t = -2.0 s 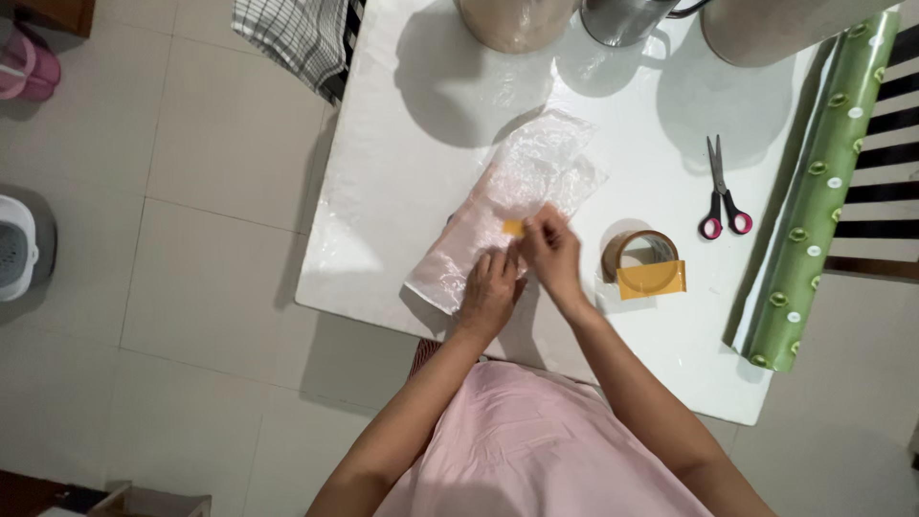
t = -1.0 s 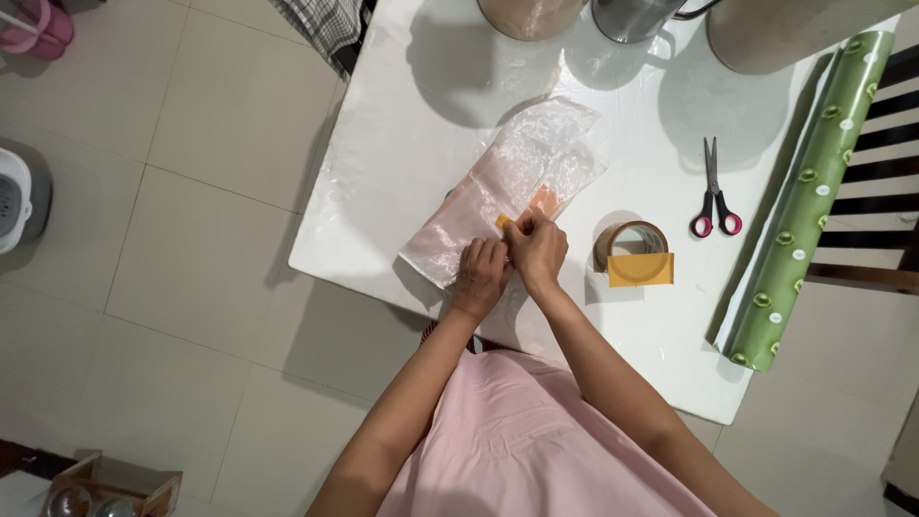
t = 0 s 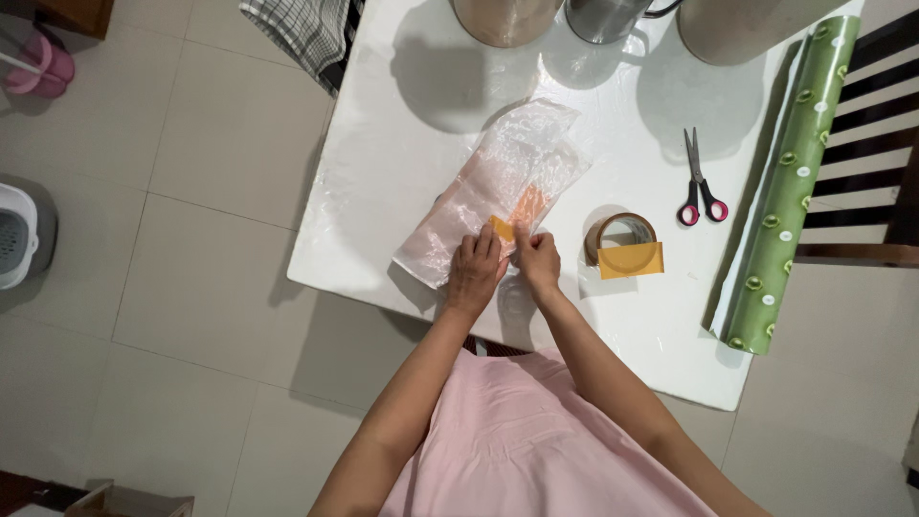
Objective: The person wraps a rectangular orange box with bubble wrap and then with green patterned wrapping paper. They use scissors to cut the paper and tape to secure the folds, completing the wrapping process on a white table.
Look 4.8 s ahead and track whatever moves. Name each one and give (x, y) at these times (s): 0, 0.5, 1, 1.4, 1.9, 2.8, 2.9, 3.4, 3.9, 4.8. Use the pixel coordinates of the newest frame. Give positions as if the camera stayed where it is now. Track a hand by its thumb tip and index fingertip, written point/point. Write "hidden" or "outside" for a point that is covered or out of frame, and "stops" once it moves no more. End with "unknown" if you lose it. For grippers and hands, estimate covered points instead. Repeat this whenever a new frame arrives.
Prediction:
orange box in clear plastic wrap: (490, 197) (471, 200) (466, 209) (440, 203) (434, 202) (437, 199) (436, 199) (438, 197) (434, 201) (435, 221)
small piece of brown tape: (501, 228) (473, 219) (485, 237) (460, 229) (426, 218) (414, 252) stops
left hand: (506, 263)/(495, 233) (471, 268)/(465, 231) (476, 258)/(478, 225) (427, 245)/(452, 214) (447, 262)/(455, 222) (499, 253)/(499, 238) (497, 259)/(499, 245) (508, 248)/(469, 190) (502, 274)/(477, 214) (470, 279)/(476, 255)
right hand: (518, 226)/(528, 247) (537, 188)/(556, 165) (504, 164)/(479, 142) (511, 204)/(501, 158) (504, 210)/(511, 172) (516, 219)/(517, 189) (519, 218)/(522, 192) (534, 217)/(534, 190) (538, 204)/(536, 174) (538, 245)/(492, 209)

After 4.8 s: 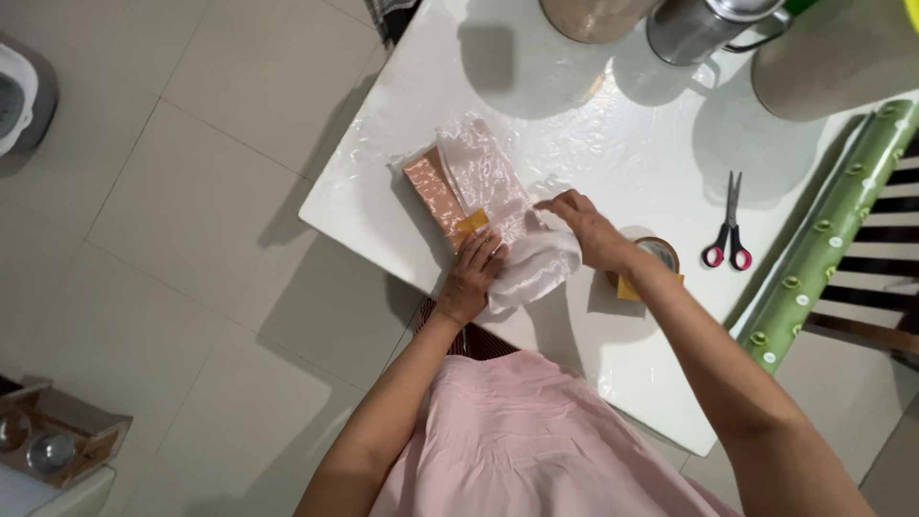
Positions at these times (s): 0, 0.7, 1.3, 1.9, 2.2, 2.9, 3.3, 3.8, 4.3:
left hand: (493, 267)/(506, 245) (500, 273)/(497, 253) (505, 257)/(499, 256) (468, 169)/(428, 156) (456, 182)/(436, 165) (456, 185)/(440, 161) (504, 253)/(509, 210) (494, 299)/(497, 227) (475, 313)/(505, 238)
right hand: (569, 250)/(536, 203) (511, 220)/(510, 222) (530, 241)/(538, 219) (586, 285)/(553, 287) (586, 271)/(546, 266) (464, 261)/(476, 205) (471, 260)/(485, 199) (501, 248)/(532, 192) (547, 278)/(562, 254)

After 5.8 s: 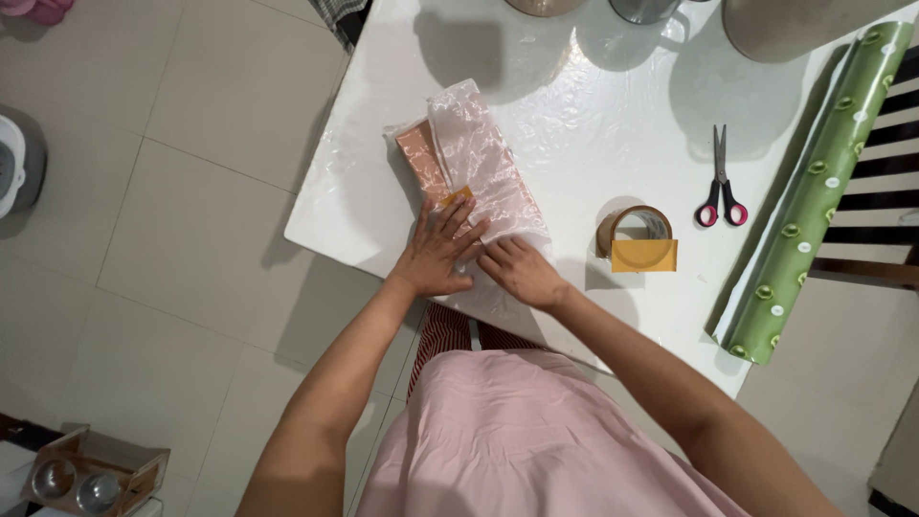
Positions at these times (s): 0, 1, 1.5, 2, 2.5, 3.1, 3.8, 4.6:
orange box in clear plastic wrap: (465, 180) (466, 173) (456, 165) (453, 163) (453, 164) (459, 169) (442, 132) (459, 151)
left hand: (469, 280)/(487, 221) (483, 241)/(486, 212) (460, 220)/(471, 200) (457, 214)/(472, 198) (457, 204)/(455, 187) (445, 203)/(418, 183) (489, 184)/(447, 168) (449, 199)/(447, 198)
right hand: (494, 275)/(485, 260) (538, 237)/(529, 213) (505, 176)/(520, 180) (489, 175)/(524, 150) (485, 183)/(518, 173) (484, 182)/(520, 175) (478, 186)/(508, 177) (510, 206)/(517, 211)

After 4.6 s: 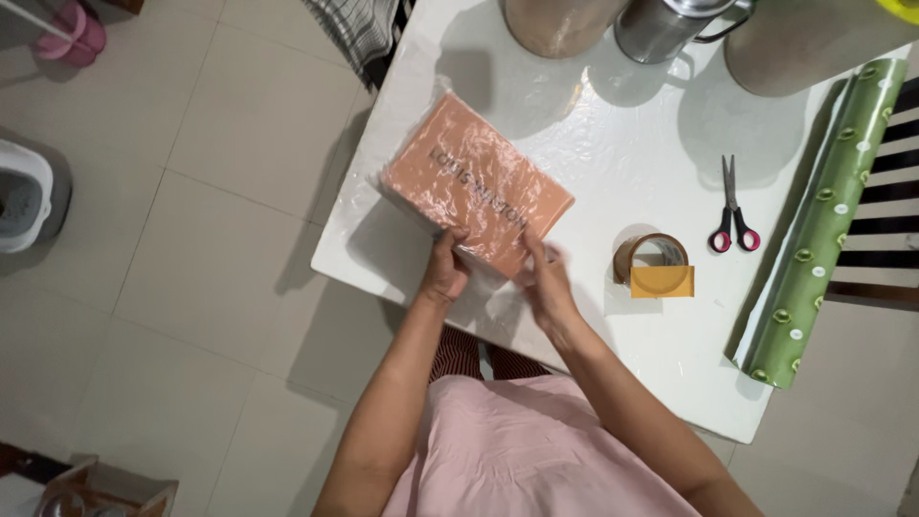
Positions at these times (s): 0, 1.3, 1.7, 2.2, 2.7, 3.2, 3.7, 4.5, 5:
orange box in clear plastic wrap: (477, 187) (517, 110) (516, 113) (535, 113) (542, 94) stops
green patterned wrapping paper: (827, 223) (827, 223) (827, 223) (827, 223) (822, 221) (790, 238) (878, 271) (646, 168) (649, 185)
brown tape roll: (653, 264) (653, 264) (653, 264) (653, 264) (653, 264) (674, 263) (668, 264) (658, 257) (705, 243)
left hand: (465, 229)/(463, 227) (464, 138)/(439, 112) (467, 145)/(440, 116) (493, 129)/(451, 91) (610, 174)/(588, 132) (680, 258)/(674, 222) (753, 337)/(725, 260) (610, 255)/(591, 225) (610, 262)/(589, 227)
right hand: (524, 236)/(531, 240) (547, 142)/(560, 145) (543, 145)/(574, 133) (619, 156)/(666, 146) (764, 281)/(824, 279) (734, 301)/(772, 297) (761, 330)/(803, 322) (614, 288)/(659, 223) (670, 253)/(723, 214)

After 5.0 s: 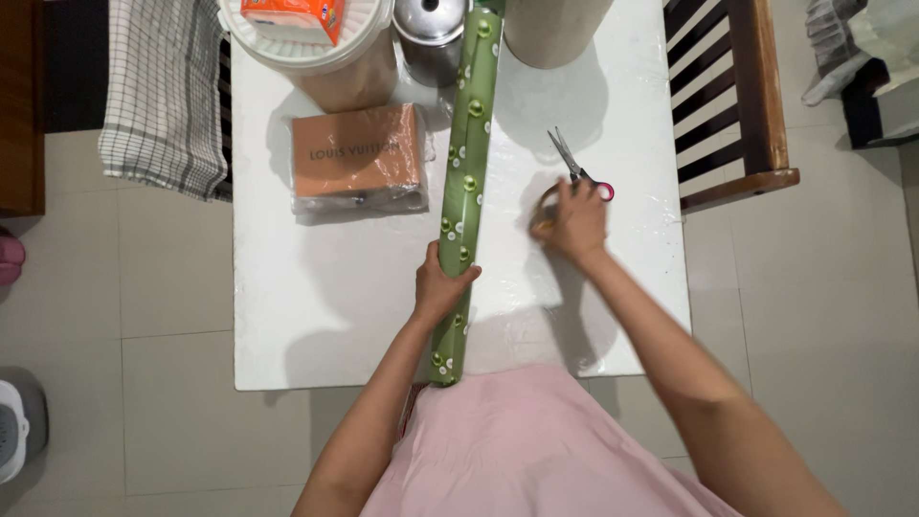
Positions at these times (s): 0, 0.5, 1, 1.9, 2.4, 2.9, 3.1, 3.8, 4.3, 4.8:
green patterned wrapping paper: (464, 194) (474, 211) (474, 218) (474, 250) (460, 265) (444, 271) (439, 275) (432, 276) (420, 275) (415, 281)
brown tape roll: (550, 215) (617, 147) stops
left hand: (477, 269)/(450, 245) (494, 270)/(462, 250) (484, 267)/(463, 258) (420, 296)/(423, 284) (383, 312)/(387, 300) (352, 324)/(358, 310) (340, 329)/(347, 316) (307, 340)/(315, 327) (297, 343)/(284, 331) (427, 317)/(405, 266)
right hand: (539, 231)/(565, 177) (595, 172)/(617, 121) (522, 222)/(530, 179) (508, 295)/(502, 270) (533, 286)/(516, 259) (551, 283)/(551, 253) (556, 286)/(525, 250) (573, 280)/(575, 265) (567, 263)/(570, 273) (539, 281)/(558, 244)

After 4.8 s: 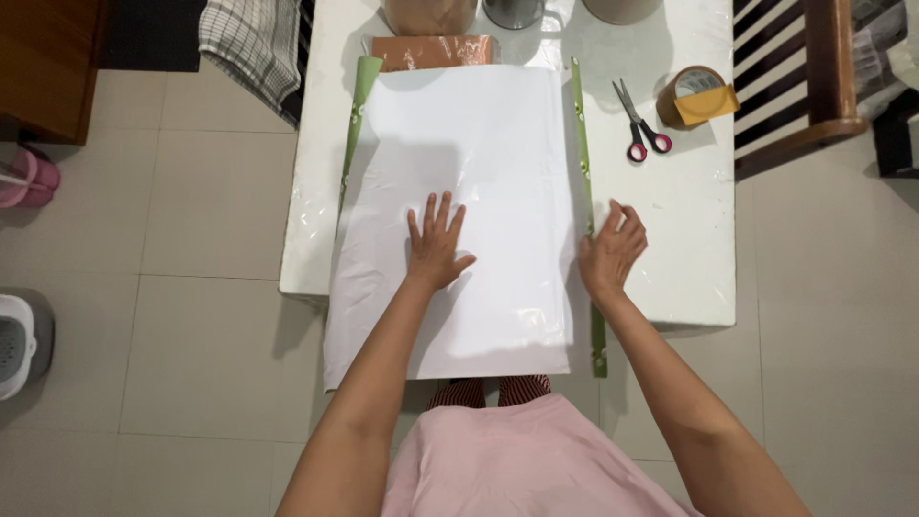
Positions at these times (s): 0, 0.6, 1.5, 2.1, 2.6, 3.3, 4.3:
orange box in clear plastic wrap: (431, 53) (431, 53) (405, 32) outside (421, 173) (459, 203) (448, 226)
green patterned wrapping paper: (467, 223) (447, 243) (442, 223) (462, 255) (466, 307) stops
left hand: (472, 261)/(460, 206) (449, 145)/(402, 96) (393, 79)/(327, 65) (497, 260)/(453, 203) (451, 227)/(440, 220) (442, 219)/(447, 212) (436, 239)/(429, 222)
right hand: (588, 241)/(614, 203) (493, 103)/(516, 70) (447, 65)/(457, 38) (434, 48)/outside (479, 218)/(483, 204) (492, 244)/(508, 230) (507, 234)/(503, 237)

